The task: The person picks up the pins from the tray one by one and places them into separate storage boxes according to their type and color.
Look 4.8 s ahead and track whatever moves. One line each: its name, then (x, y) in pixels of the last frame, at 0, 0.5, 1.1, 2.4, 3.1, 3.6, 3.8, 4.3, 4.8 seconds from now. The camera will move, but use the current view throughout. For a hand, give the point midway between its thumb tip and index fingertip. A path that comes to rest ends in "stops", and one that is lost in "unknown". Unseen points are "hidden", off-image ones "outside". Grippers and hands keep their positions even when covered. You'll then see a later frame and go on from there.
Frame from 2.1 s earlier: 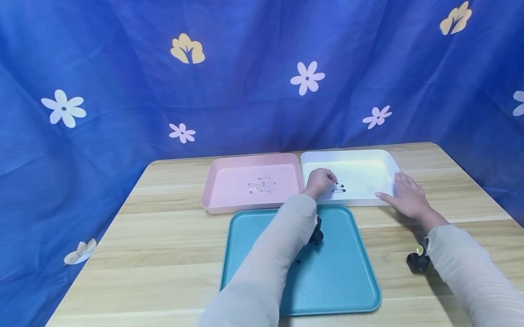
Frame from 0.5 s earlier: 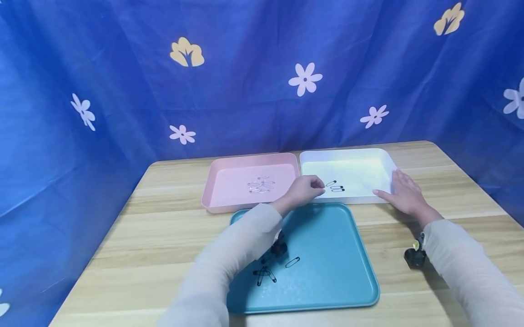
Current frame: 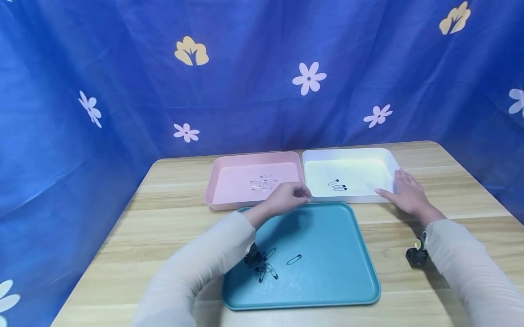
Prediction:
black safety pin: hidden (256, 255) (256, 255) (268, 237) (312, 201) (331, 184) (333, 179) (337, 178) (343, 181)
left hand: (297, 200) (270, 219) (244, 250) (250, 238) (295, 201) (314, 182) (317, 179) (320, 178) (327, 180)

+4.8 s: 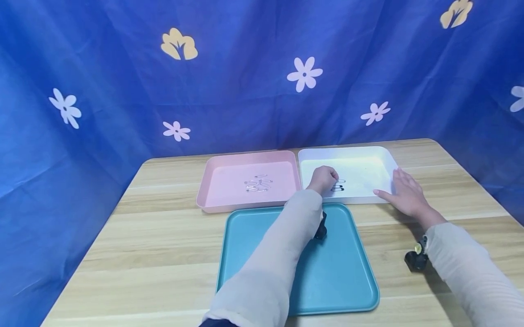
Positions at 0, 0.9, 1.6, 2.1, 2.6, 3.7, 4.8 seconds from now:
black safety pin: (258, 276) (258, 276) (258, 276) (258, 276) (258, 276) (259, 275) (260, 265)
left hand: (323, 181) (321, 177) (292, 198) (268, 216) (247, 251) (239, 279) (239, 264)

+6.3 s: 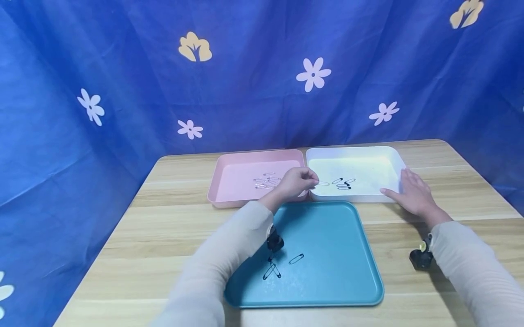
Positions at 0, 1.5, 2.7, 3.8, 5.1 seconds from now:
black safety pin: (323, 183) (338, 178) stops
left hand: (305, 182) (323, 177) (318, 184) (278, 213) (258, 257)

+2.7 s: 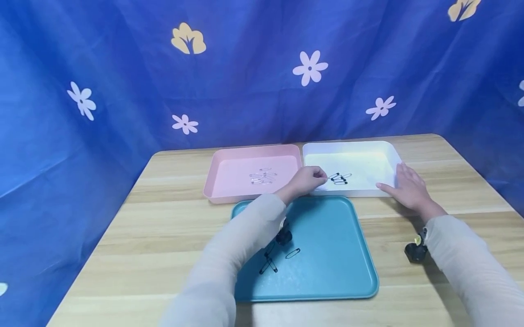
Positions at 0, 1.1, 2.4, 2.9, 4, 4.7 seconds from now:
black safety pin: hidden (268, 250) (271, 248) (272, 249) (310, 203) (343, 177)
left hand: (314, 180) (274, 209) (254, 253) (254, 251) (294, 203) (327, 176)

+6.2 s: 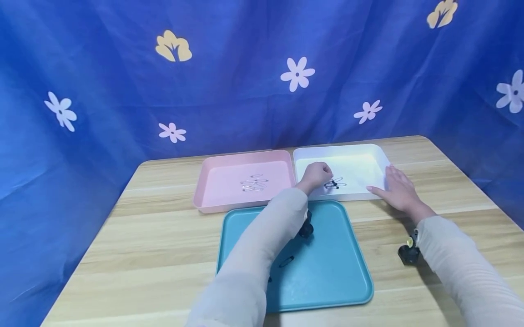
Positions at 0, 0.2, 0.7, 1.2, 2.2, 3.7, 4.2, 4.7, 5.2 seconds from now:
black safety pin: (287, 262) (287, 262) (287, 262) (287, 262) (287, 262) (291, 269) (294, 269) (306, 233) (324, 196)
left hand: (318, 176) (314, 178) (299, 186) (286, 203) (270, 255) (272, 273) (272, 270) (284, 237) (304, 197)

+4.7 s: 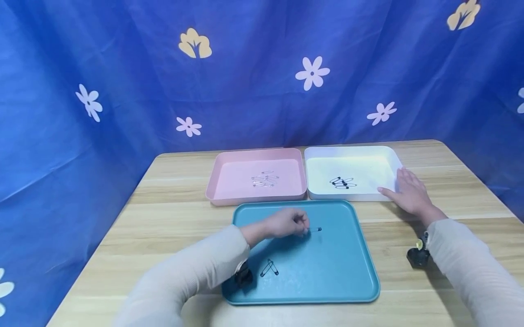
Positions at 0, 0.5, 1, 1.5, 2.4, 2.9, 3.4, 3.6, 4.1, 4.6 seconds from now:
black safety pin: (314, 229) (334, 194) (341, 178) (340, 179) (341, 179) hidden hidden hidden hidden hidden
left hand: (293, 231) (314, 193) (323, 177) (323, 177) (321, 177) (312, 183) (293, 198) (286, 208) (262, 238) (248, 269)

